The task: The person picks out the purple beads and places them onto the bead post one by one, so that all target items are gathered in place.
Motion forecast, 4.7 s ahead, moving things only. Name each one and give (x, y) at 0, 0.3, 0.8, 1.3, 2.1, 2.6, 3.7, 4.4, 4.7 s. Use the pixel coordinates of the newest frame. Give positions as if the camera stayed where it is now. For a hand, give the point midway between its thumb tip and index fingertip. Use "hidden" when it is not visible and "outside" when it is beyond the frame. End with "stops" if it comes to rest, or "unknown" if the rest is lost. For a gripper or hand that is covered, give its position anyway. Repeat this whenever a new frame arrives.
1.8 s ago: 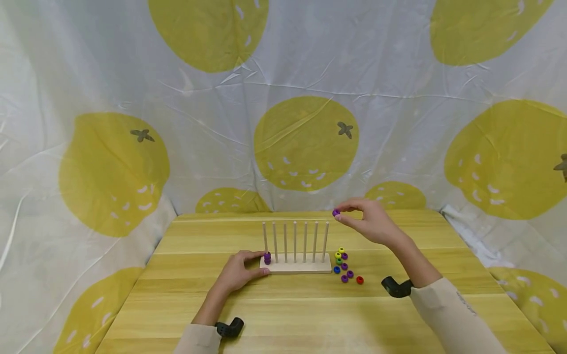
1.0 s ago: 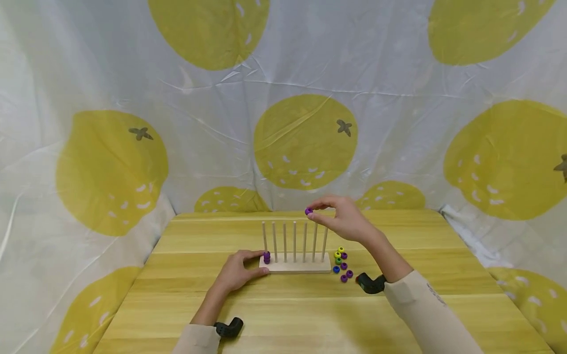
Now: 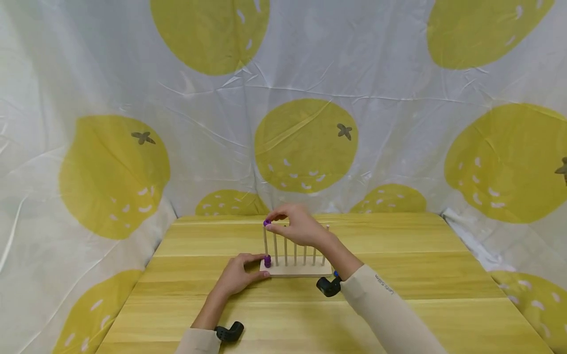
purple bead: (267, 222) (263, 223) (264, 224) (267, 254) stops
right hand: (259, 227) (255, 227) (256, 227) (257, 225) (284, 218) (315, 217) (353, 256) (349, 272) (347, 277)

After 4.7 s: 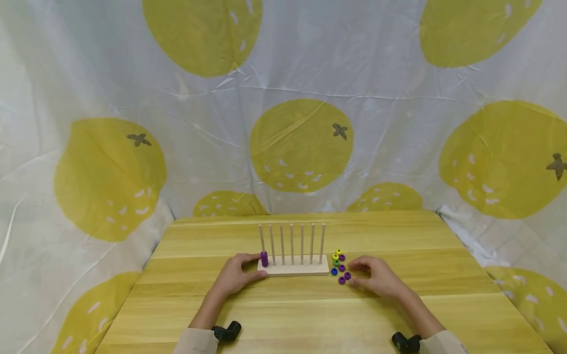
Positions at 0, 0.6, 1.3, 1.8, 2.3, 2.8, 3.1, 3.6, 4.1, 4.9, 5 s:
purple bead: (347, 276) (347, 274) (347, 274) (348, 267) (345, 247) (341, 232) (332, 223) (311, 218) (287, 220) (262, 224) (262, 224)
right hand: (343, 275) (340, 277) (340, 276) (340, 267) (339, 251) (334, 236) (326, 228) (304, 222) (279, 224) (254, 227) (253, 228)

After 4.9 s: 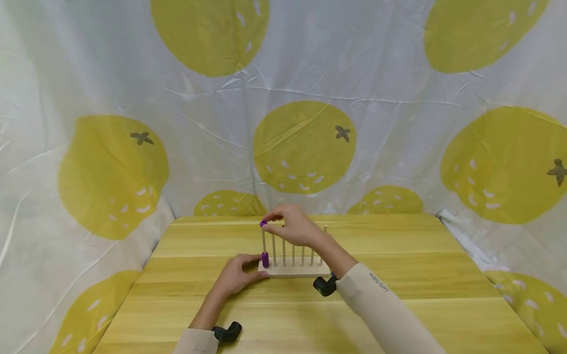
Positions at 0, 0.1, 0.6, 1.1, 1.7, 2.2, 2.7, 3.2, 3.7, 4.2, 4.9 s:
purple bead: (263, 224) (263, 224) (263, 225) (265, 251) stops
right hand: (256, 227) (255, 227) (255, 229) (257, 228) (268, 226) (300, 220) (336, 226) (344, 246) (341, 253) (338, 261) (337, 261)

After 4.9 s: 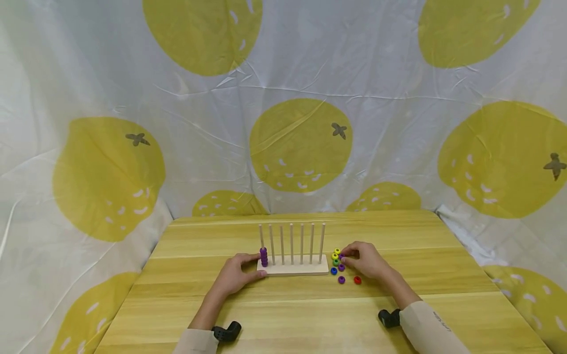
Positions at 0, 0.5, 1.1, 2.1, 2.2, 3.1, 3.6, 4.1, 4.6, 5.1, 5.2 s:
purple bead: (342, 256) (343, 252) (345, 238) (323, 218) (318, 217) (275, 219) (260, 222) (260, 223) (263, 247) stops
right hand: (336, 259) (338, 255) (338, 242) (317, 222) (311, 221) (268, 222) (254, 224) stops

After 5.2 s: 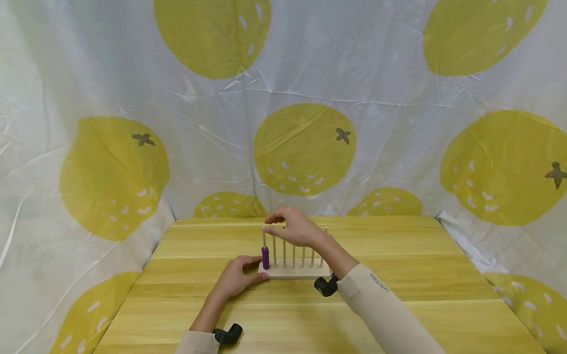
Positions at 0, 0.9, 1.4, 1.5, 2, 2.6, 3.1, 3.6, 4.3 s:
right hand: (258, 228) (285, 226) (318, 230) (324, 233) (339, 255) (340, 268) (338, 271) stops

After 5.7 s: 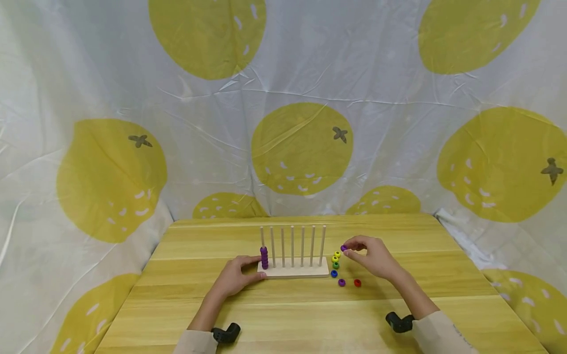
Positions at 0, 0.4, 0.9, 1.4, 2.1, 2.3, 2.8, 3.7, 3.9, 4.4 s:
purple bead: (344, 248) (340, 227) (320, 218) (296, 214) (268, 223) (264, 224) (262, 226) (264, 246) stops
right hand: (338, 252) (333, 231) (314, 222) (289, 219) (262, 226) (257, 227) (255, 230) (258, 228) (261, 228) (279, 225)

